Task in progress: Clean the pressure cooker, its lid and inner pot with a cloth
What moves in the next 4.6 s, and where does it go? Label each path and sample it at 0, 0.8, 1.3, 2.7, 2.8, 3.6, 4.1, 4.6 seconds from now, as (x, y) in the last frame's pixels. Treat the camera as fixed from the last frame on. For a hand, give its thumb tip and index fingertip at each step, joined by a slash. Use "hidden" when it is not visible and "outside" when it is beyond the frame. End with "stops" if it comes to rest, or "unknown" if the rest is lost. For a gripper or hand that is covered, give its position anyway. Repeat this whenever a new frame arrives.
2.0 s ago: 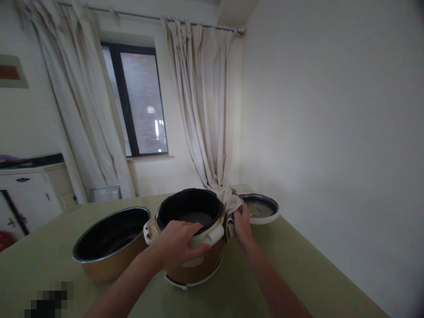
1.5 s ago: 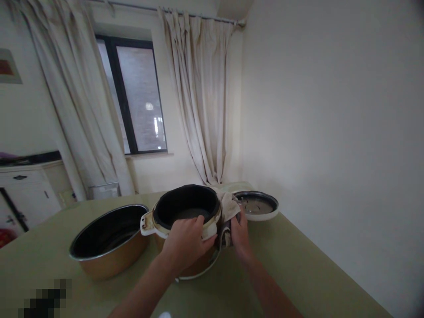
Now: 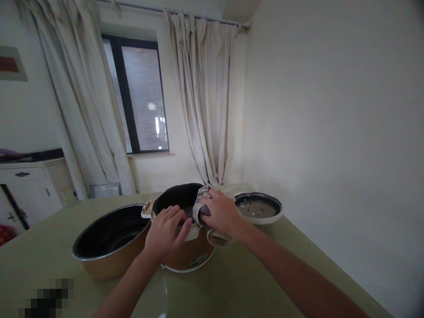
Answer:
gold and white pressure cooker body: (185, 227) (176, 221) (178, 225) (183, 224) stops
beige and grey patterned cloth: (208, 210) (179, 189) (172, 189) (224, 227) (222, 236) (209, 252) (216, 236) hidden
right hand: (203, 209)/(204, 202) (178, 187)/(172, 184) (170, 192)/(164, 192) (221, 212)/(220, 211) (221, 218)/(220, 215) (211, 246)/(216, 232) (220, 223)/(221, 213) unknown

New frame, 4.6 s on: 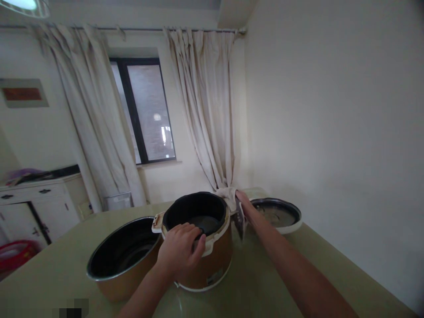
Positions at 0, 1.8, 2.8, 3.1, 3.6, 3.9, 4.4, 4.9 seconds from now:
gold and white pressure cooker body: (197, 241) (199, 256) (199, 256) (199, 256) (199, 256) (198, 250) (196, 246) (194, 249)
gold inner pot with black lining: (125, 256) hidden (192, 198) (191, 205) (193, 221) stops
beige and grey patterned cloth: hidden (236, 263) (236, 262) (236, 262) (236, 263) (236, 263) (236, 263) (229, 205)

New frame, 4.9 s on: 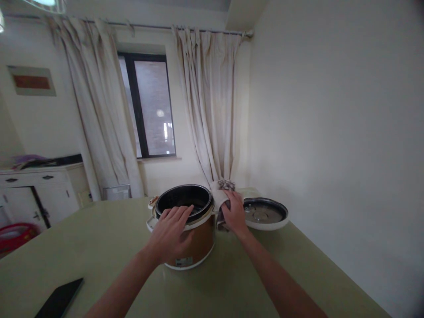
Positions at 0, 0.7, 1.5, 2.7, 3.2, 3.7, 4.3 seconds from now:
gold and white pressure cooker body: (185, 230) (177, 229) (174, 228) (170, 218) (169, 220) (169, 222) (173, 220)
beige and grey patterned cloth: (222, 200) (219, 210) (213, 238) (203, 217) (202, 208) (200, 199) (205, 228)
left hand: (193, 227)/(196, 209) (201, 224)/(193, 221) (188, 224)/(180, 219) (173, 210)/(171, 220) (181, 209)/(175, 218) (195, 207)/(192, 209) (181, 212)/(177, 213)
right hand: (222, 200)/(221, 192) (214, 205)/(211, 196) (213, 206)/(209, 204) (204, 203)/(202, 196) unknown

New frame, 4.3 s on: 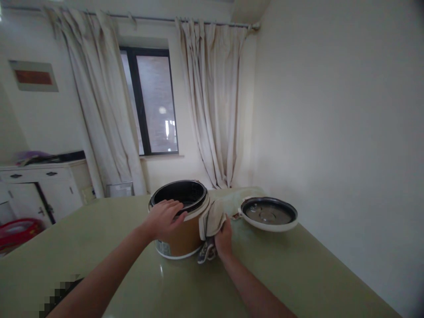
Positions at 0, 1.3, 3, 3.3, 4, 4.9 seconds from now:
gold and white pressure cooker body: (180, 222) (179, 215) (186, 215) (188, 216) (191, 215) (189, 225)
beige and grey patterned cloth: (211, 229) (205, 199) (203, 203) (207, 201) (217, 198) (234, 258)
right hand: (213, 220)/(215, 210) (208, 190)/(208, 183) (202, 212)/(205, 198) unknown

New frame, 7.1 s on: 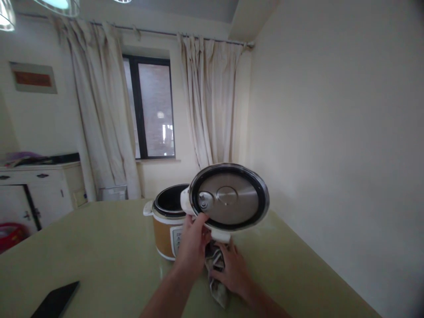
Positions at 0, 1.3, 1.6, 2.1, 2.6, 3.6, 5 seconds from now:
gold and white pressure cooker body: (168, 225) (168, 225) (168, 225) (182, 222) (176, 221) (168, 221) (168, 221)
round pressure cooker lid: (228, 198) (258, 248) (260, 255) (263, 255) (254, 254) (235, 253) (228, 248)
beige and grey patterned cloth: (216, 272) hidden (296, 248) (296, 247) (273, 239) (233, 225) (246, 259)
left hand: (211, 213)/(202, 212) (235, 247)/(231, 242) (237, 254)/(233, 247) (220, 238)/(221, 233) (199, 239)/(208, 228) (214, 255)/(206, 247) (211, 255)/(202, 240)

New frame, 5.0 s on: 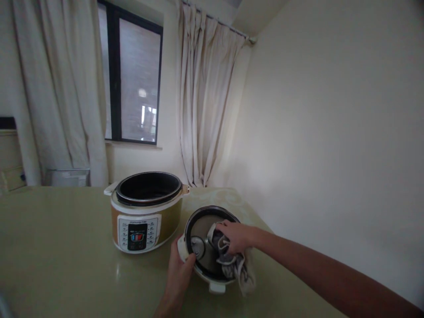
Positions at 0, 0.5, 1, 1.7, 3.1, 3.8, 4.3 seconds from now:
round pressure cooker lid: (212, 245) (212, 246) (212, 243) hidden (215, 251) (214, 251) (218, 253)
beige and grey patterned cloth: (231, 256) (208, 251) (229, 253) (208, 228) (215, 225) (238, 237) (237, 229)
right hand: (228, 256)/(215, 230) (193, 233)/(187, 225) (223, 260)/(215, 232) (200, 228)/(197, 227) (202, 231)/(201, 232) (241, 237)/(234, 219) (244, 235)/(234, 222)

